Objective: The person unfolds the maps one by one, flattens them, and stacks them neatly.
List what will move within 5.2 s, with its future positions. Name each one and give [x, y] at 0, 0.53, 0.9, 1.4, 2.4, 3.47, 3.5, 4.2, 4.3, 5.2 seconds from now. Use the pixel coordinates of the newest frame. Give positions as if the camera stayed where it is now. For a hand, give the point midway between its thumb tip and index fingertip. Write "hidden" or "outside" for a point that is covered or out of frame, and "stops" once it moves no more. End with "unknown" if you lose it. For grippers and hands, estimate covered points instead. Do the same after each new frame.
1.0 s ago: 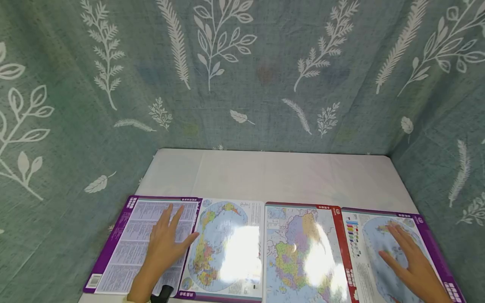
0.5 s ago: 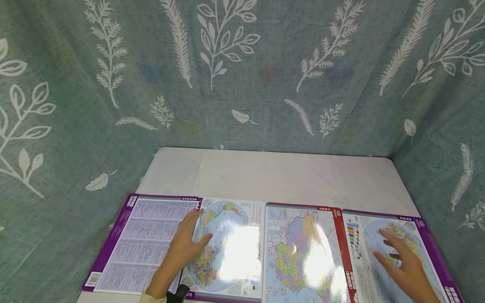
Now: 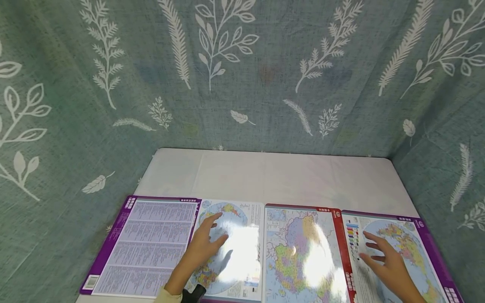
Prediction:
red-bordered folding China map: [308, 257] [308, 257] [308, 257] [308, 257] [305, 255] [304, 254] [304, 254] [310, 253] [310, 252] [305, 236]
left hand: [216, 223] [231, 224] [242, 227] [257, 230] [257, 233] [251, 236] [251, 236] [252, 229] [253, 228] [246, 213]
right hand: [350, 240] [341, 240] [335, 241] [333, 246] [327, 247] [332, 238] [332, 238] [340, 238] [341, 237] [341, 223]

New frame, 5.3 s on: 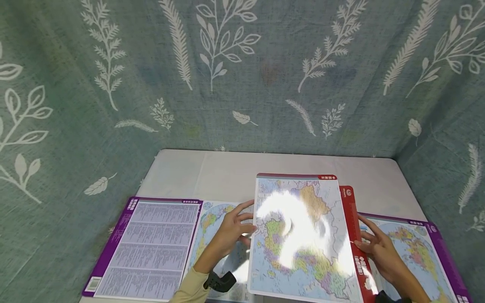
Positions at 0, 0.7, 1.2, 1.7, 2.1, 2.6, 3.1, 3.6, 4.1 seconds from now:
red-bordered folding China map: [308, 237] [304, 229] [302, 223] [301, 218] [299, 210] [297, 201] [296, 194] [295, 187] [293, 183]
left hand: [247, 213] [239, 205] [234, 199] [229, 193] [224, 188] [219, 181] [215, 176] [210, 172] [205, 169]
right hand: [345, 224] [347, 218] [348, 215] [351, 208] [352, 203] [354, 195] [355, 187] [360, 181] [366, 180]

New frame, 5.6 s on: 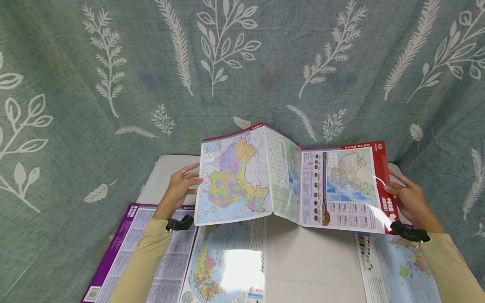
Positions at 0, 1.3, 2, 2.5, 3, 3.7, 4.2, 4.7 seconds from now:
red-bordered folding China map: [289, 181] [286, 181] [284, 188] stops
left hand: [192, 170] [184, 169] [182, 168] [182, 170] [186, 173] [189, 182] [191, 187] [190, 187]
right hand: [377, 174] [382, 172] [384, 174] [381, 175] [380, 177] [372, 189] [366, 198] [366, 196]

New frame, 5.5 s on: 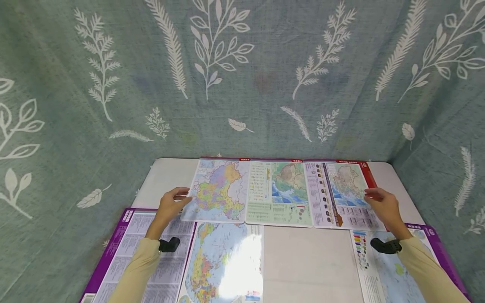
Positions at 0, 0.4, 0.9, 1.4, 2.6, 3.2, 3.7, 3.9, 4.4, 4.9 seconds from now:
left hand: [182, 193] [179, 196] [177, 202] [175, 210] [171, 228] [174, 235] [177, 240] [178, 241] stops
right hand: [356, 192] [347, 196] [338, 198] [329, 204] [300, 222] [284, 231] [273, 238] [266, 243] [257, 242] [253, 247]

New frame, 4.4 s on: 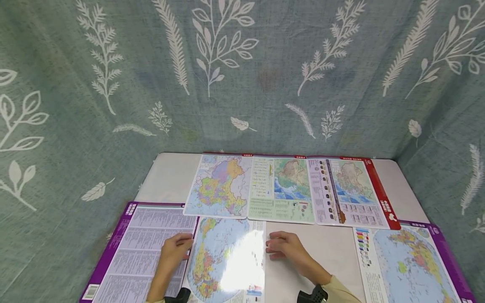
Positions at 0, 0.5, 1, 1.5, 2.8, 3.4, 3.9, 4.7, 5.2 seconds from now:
purple-bordered folding world map: [227, 258] [228, 260] [228, 263] [229, 265] [239, 262] [240, 260] [245, 256] [250, 252] [251, 249]
left hand: [184, 237] [184, 238] [185, 248] [186, 251] [192, 244] [190, 243] [194, 240] [200, 236] [195, 233]
right hand: [260, 238] [256, 243] [253, 257] [254, 263] [269, 248] [269, 258] [275, 251] [283, 248] [286, 242]

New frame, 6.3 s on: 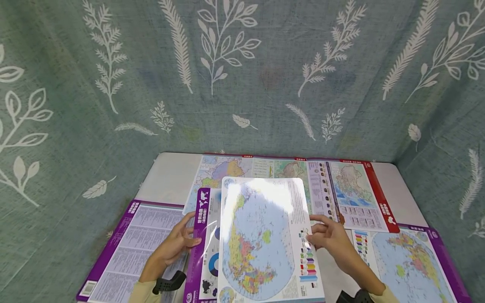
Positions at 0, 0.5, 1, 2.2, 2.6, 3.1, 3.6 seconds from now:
purple-bordered folding world map: [254, 240] [259, 235] [263, 229] [271, 217] [275, 211] [279, 205] [280, 200]
left hand: [192, 224] [193, 219] [194, 213] [197, 200] [197, 195] [198, 190] [197, 185]
right hand: [297, 225] [304, 219] [314, 212] [331, 200] [337, 196] [343, 192] [347, 188]

